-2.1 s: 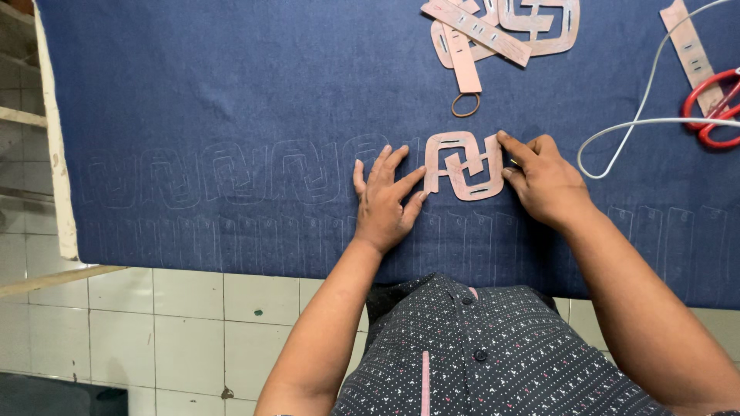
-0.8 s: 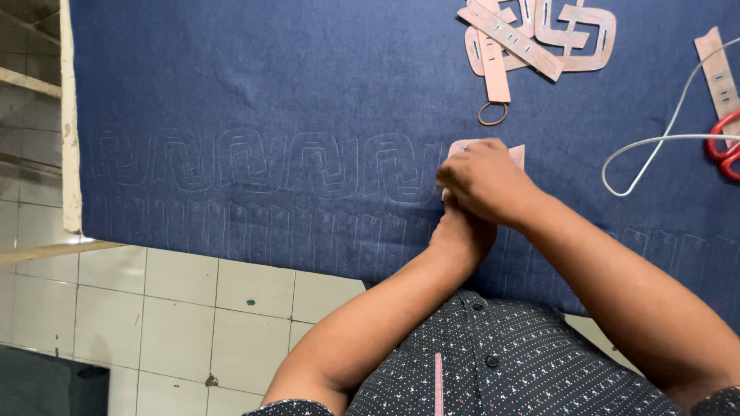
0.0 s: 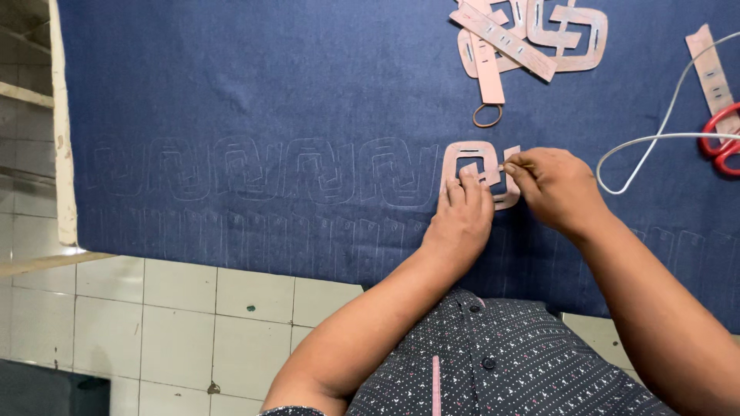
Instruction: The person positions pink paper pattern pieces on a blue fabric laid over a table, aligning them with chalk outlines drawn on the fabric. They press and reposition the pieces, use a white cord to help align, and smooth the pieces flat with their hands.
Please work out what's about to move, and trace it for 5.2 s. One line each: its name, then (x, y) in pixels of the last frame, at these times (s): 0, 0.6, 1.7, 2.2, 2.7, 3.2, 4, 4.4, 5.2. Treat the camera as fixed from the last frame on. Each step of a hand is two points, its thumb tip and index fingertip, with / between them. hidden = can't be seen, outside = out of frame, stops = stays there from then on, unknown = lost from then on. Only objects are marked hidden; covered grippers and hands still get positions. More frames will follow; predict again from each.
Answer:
small thin marking tool: (503, 166) (505, 183) (471, 153) (462, 185) (456, 202) (447, 206) (465, 178) (468, 166) (489, 182)
left hand: (479, 207)/(479, 181) (463, 206)/(470, 179) (443, 191)/(442, 184) (443, 190)/(442, 185) (444, 190)/(443, 187) (444, 191)/(443, 187) (444, 191)/(444, 183) (443, 193)/(465, 174) (476, 204)/(471, 178)
right hand: (510, 165)/(512, 161) (515, 190)/(514, 185) (479, 160)/(478, 154) (470, 192)/(470, 185) (470, 212)/(465, 204) (455, 218)/(452, 210) (471, 176)/(475, 171) (476, 169)/(477, 165) (497, 185)/(499, 181)

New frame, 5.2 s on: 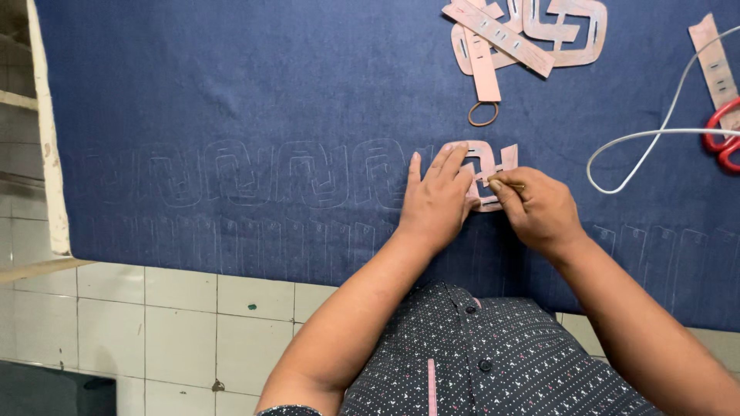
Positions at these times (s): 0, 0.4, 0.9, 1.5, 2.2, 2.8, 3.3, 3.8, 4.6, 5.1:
pink interlocking-loop stencil: (480, 176) (479, 176) (479, 176) (479, 176) (480, 175) (480, 175) (480, 176) (477, 176) (483, 198) (544, 158)
small thin marking tool: (487, 180) (501, 193) (509, 163) (522, 143) (487, 216) (492, 195) (508, 196) (469, 150) (489, 147) (549, 166)
left hand: (473, 203)/(468, 176) (474, 202)/(469, 175) (475, 202)/(486, 167) (474, 201)/(483, 167) (471, 202)/(469, 172) (458, 190)/(464, 172) (471, 203)/(465, 175) (469, 200)/(459, 181) (464, 202)/(443, 151) (494, 204)/(489, 177)
right hand: (494, 184)/(496, 180) (505, 199)/(508, 194) (515, 162)/(518, 158) (526, 145)/(529, 141) (491, 227)/(492, 216) (500, 197)/(501, 195) (512, 196)/(516, 194) (479, 152)/(479, 147) (479, 169)/(492, 158) (592, 191)/(591, 187)

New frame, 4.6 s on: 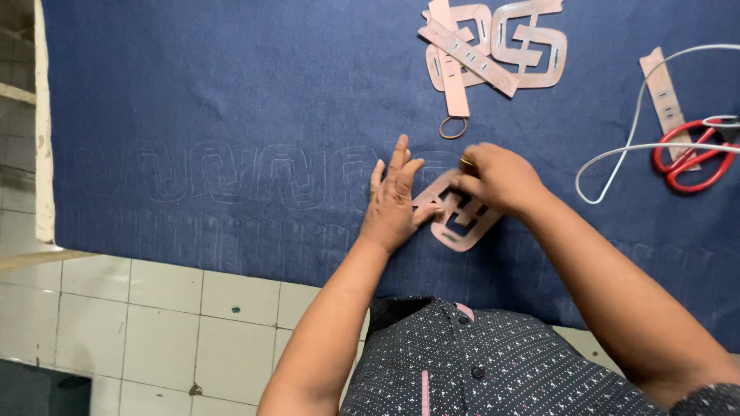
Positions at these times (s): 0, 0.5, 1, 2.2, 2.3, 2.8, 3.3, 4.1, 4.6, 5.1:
pink interlocking-loop stencil: (459, 209) (518, 174) (515, 182) (514, 185) (514, 185) (514, 184) (515, 183) (503, 183) (516, 184) (518, 184)
small thin marking tool: (465, 161) (520, 181) (578, 203) (579, 213) (578, 213) hidden hidden hidden (542, 176) (553, 182)
left hand: (439, 212)/(420, 162) (467, 215)/(463, 189) (482, 217)/(480, 185) (479, 218)/(477, 191) (479, 218)/(477, 191) (480, 216)/(477, 192) (516, 219)/(515, 191) (521, 220)/(512, 192) (519, 219)/(522, 187) (492, 208)/(507, 184)
right hand: (455, 181)/(468, 172) (561, 207)/(560, 204) (555, 210)/(550, 200) (557, 220)/(557, 197) (557, 221)/(555, 198) (557, 220)/(555, 198) (562, 195)/(557, 182) (495, 167)/(495, 163) (547, 177)/(549, 174) (562, 184)/(560, 179)

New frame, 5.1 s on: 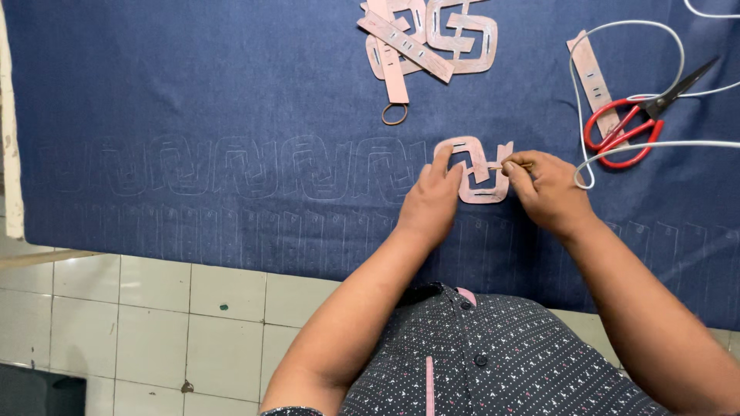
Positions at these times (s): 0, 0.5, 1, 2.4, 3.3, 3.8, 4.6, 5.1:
small thin marking tool: (502, 165) (495, 180) (485, 184) (460, 183) (464, 170) (459, 164) (482, 177) (505, 171)
left hand: (447, 193)/(459, 169) (440, 190)/(459, 173) (442, 191)/(441, 173) (444, 191)/(441, 177) (442, 191)/(441, 176) (442, 189)/(445, 170) (468, 199)/(458, 181) (467, 198)/(463, 173)
right hand: (509, 167)/(510, 162) (504, 186)/(507, 180) (489, 190)/(494, 182) (470, 190)/(468, 184) (470, 177)/(472, 170) (467, 168)/(467, 164) (488, 181)/(489, 175) (509, 176)/(512, 171)

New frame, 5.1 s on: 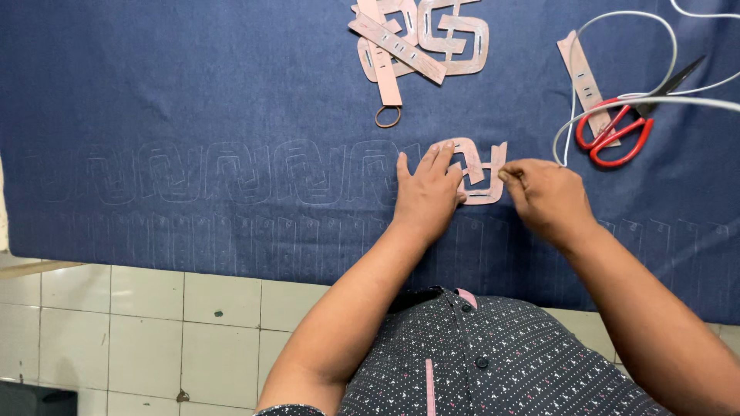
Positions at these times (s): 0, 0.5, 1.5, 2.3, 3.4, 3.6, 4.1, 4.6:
pink interlocking-loop stencil: (471, 171) (471, 171) (469, 171) (471, 172) (471, 173) (469, 172) (469, 172) (480, 186)
small thin marking tool: (499, 171) (501, 154) (508, 175) (471, 203) (488, 188) (469, 152) (472, 141) hidden
left hand: (462, 199)/(457, 175) (459, 192)/(473, 166) (460, 196)/(471, 167) (440, 184)/(454, 163) (458, 199)/(455, 176) (459, 198)/(457, 174) (457, 198)/(453, 177) (450, 198)/(431, 161)
right hand: (503, 176)/(506, 171) (503, 159)/(507, 154) (510, 182)/(514, 176) (476, 209)/(478, 202) (494, 189)/(495, 186) (479, 157)/(476, 150) (478, 140)/(479, 139) (476, 165)/(488, 145)

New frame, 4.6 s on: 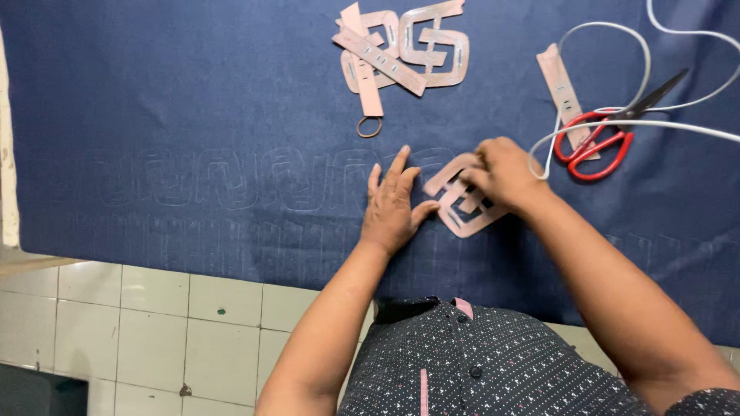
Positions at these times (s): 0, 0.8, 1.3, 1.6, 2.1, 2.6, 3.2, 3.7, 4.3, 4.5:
pink interlocking-loop stencil: (468, 195) (522, 193) (523, 182) (521, 185) (520, 181) (521, 182) (522, 181) (521, 182) (521, 179) (512, 179)
small thin marking tool: hidden hidden hidden hidden hidden (581, 202) (581, 203) (580, 203) (542, 177) (528, 166)
red-handled scissors: (610, 129) (682, 111) (675, 110) stops
pink slotted strip with notched end: (567, 102) (611, 109) stops
left hand: (436, 206)/(418, 170) (496, 220)/(484, 188) (474, 217)/(471, 188) (485, 219)/(478, 192) (477, 213)/(480, 188) (478, 213)/(481, 192) (480, 213)/(481, 194) (480, 210)/(481, 193) (515, 216)/(506, 189) (518, 222)/(513, 189)
right hand: (464, 174)/(477, 154) (545, 211)/(544, 209) (552, 202)/(563, 217) (553, 206)/(564, 180) (558, 208)/(563, 177) (561, 209)/(565, 178) (562, 209)/(564, 177) (561, 209)/(564, 178) (546, 181)/(539, 170) (514, 166)/(515, 159)

